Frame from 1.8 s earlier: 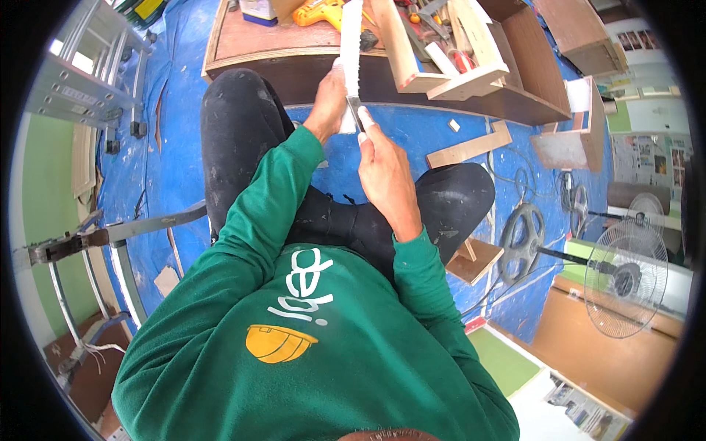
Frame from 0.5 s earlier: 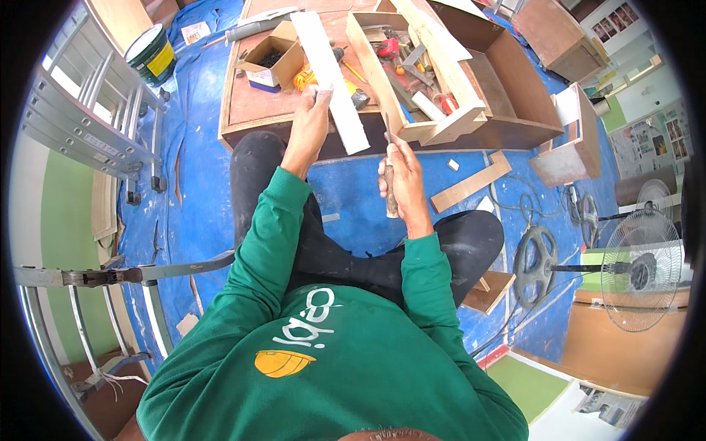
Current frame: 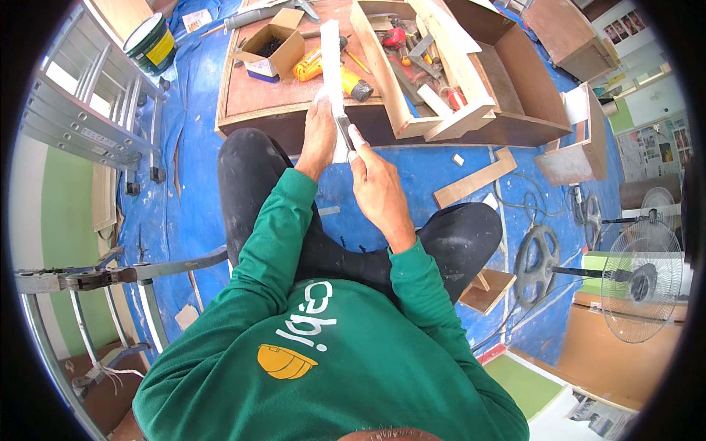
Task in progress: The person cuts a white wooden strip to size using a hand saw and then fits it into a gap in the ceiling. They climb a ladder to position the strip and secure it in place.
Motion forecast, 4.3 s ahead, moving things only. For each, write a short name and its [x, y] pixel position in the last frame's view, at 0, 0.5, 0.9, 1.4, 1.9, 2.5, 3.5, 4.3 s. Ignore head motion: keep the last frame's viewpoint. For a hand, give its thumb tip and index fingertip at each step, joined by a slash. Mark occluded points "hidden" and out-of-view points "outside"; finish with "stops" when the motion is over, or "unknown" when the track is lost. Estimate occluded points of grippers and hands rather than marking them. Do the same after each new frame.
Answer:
white wooden strip: [333, 88] [329, 86] [345, 93] [340, 87] [345, 100] [251, 17] [560, 193] [457, 272]
metal file with wooden handle: [349, 139] [343, 120] [361, 111] [355, 136] [355, 89] [276, 91] [276, 82] [276, 82]
hand saw with wooden handle: hidden hidden hidden hidden hidden hidden [422, 371] [407, 351]
left hand: [324, 97]/[340, 101] [328, 96]/[345, 99] [336, 99]/[348, 96] [330, 99]/[346, 101] [336, 103]/[348, 100] [265, 5]/[257, 5] [555, 205]/[558, 184] [456, 282]/[467, 270]
right hand: [357, 155]/[359, 126] [353, 134]/[354, 106] [366, 127]/[367, 106] [362, 156]/[364, 128] [362, 104]/[365, 95] [293, 96]/[291, 90] [475, 381]/[479, 384] [332, 351]/[335, 354]

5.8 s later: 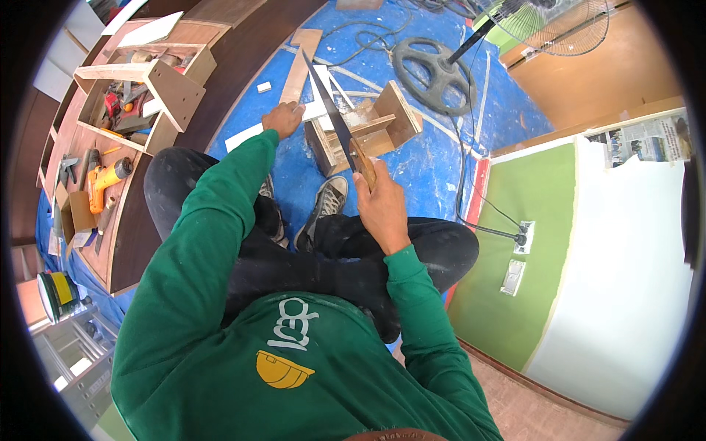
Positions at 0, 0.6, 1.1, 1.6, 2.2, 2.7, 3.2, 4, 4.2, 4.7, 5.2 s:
hand saw with wooden handle: [341, 130] [345, 146] [354, 167] [330, 124] [344, 143] [362, 172] [356, 140] [355, 161] [335, 124] [353, 159] [351, 162]
right hand: [361, 177]/[371, 166] [362, 198]/[371, 184] [380, 233]/[389, 214] [343, 159]/[352, 147] [356, 195]/[366, 178] [378, 236]/[388, 216] [372, 197]/[383, 183] [378, 226]/[389, 204] [350, 170]/[361, 157] [380, 228]/[390, 207] [385, 231]/[392, 211]

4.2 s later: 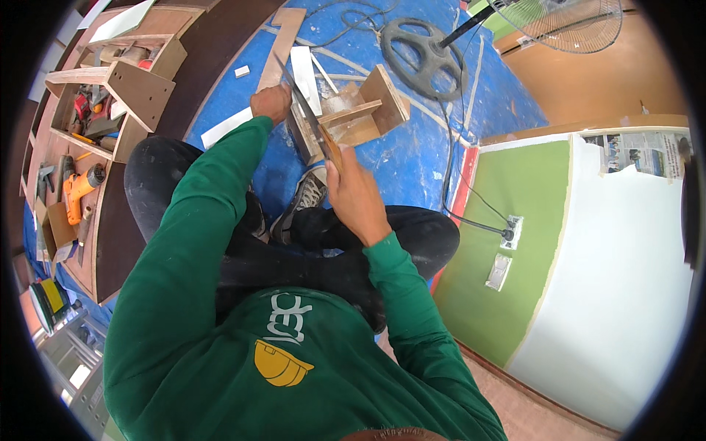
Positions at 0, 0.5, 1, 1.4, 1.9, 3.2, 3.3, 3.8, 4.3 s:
white wooden strip: [249, 115] [249, 117] [248, 117] [249, 114] [248, 113] [176, 64] [189, 71] [170, 114] [154, 131]
hand saw with wooden handle: [313, 121] [333, 168] [330, 172] [315, 134] [308, 127] [387, 233] [387, 233] hidden hidden
left hand: [286, 86]/[277, 98] [286, 89]/[278, 101] [286, 86]/[278, 100] [288, 86]/[280, 98] [284, 91]/[277, 95] [162, 6]/[186, 16] [173, 15]/[198, 26] [166, 47]/[185, 51] [128, 75]/[155, 73]
right hand: [331, 169]/[343, 154] [364, 234]/[374, 211] [369, 237]/[376, 216] [347, 182]/[354, 168] [336, 175]/[344, 162] [394, 251]/[394, 252] [415, 203]/[415, 194] [187, 65]/[200, 49] [166, 70]/[178, 64]

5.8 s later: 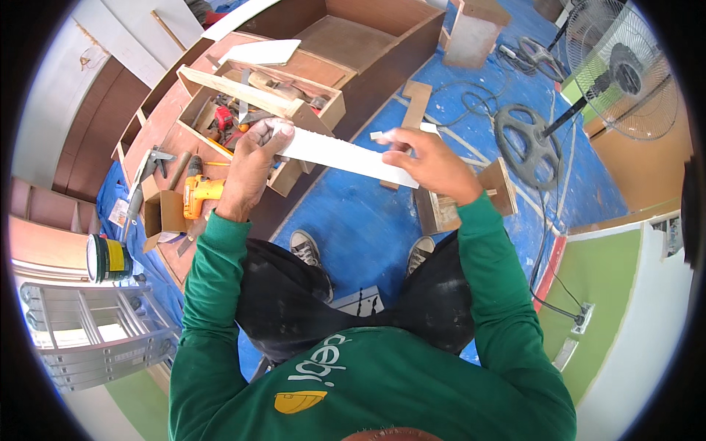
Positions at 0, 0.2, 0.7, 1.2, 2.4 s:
white wooden strip: [344, 155] [347, 157] [349, 152] [358, 157] [366, 171]
left hand: [289, 127]/[294, 126] [302, 128]/[307, 129] [287, 120]/[293, 121] [296, 123]/[302, 122] [326, 131]/[328, 138]
right hand: [391, 157]/[388, 149] [384, 154]/[385, 151] [396, 149]/[396, 148] [404, 146]/[402, 157] [390, 152]/[391, 154]

